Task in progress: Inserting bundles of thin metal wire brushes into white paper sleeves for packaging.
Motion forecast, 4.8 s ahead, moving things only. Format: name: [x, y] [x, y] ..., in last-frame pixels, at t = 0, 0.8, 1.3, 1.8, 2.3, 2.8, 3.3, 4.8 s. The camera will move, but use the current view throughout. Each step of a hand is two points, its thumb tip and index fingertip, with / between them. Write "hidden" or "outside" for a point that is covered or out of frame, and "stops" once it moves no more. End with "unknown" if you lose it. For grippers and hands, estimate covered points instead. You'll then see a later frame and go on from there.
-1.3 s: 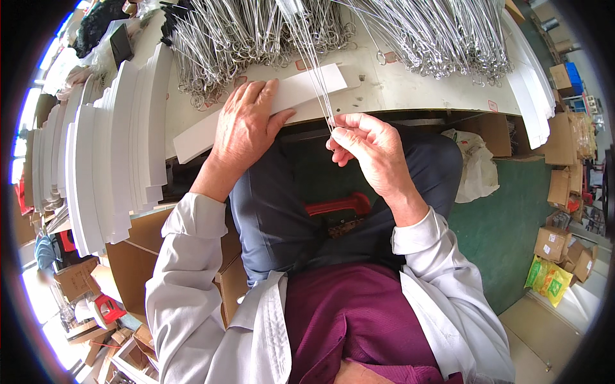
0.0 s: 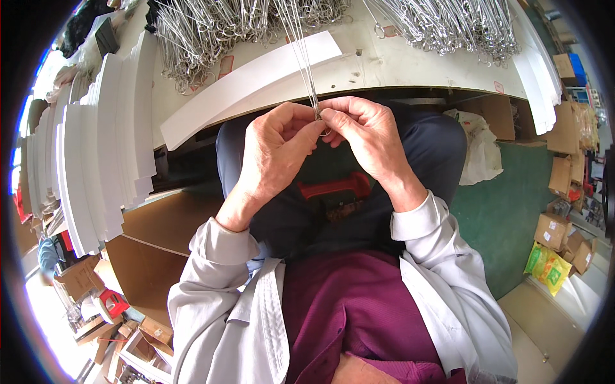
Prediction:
bundle of thin wire brushes: [303, 56] [295, 63] [291, 64] [298, 64] [310, 64] [322, 71] [325, 76] [337, 83]
left hand: [320, 125]/[318, 121] [297, 132]/[302, 123] [297, 138]/[305, 122] [311, 147]/[318, 128] [327, 165]/[334, 155] [272, 111]/[274, 96] [265, 94]/[267, 80] [283, 82]/[277, 58]
right hand: [324, 111]/[316, 110] [307, 98]/[303, 106] [299, 91]/[297, 100] [298, 81]/[283, 97] [307, 74]/[289, 78] [325, 93]/[308, 99] [338, 113]/[322, 121] [358, 131]/[342, 141]

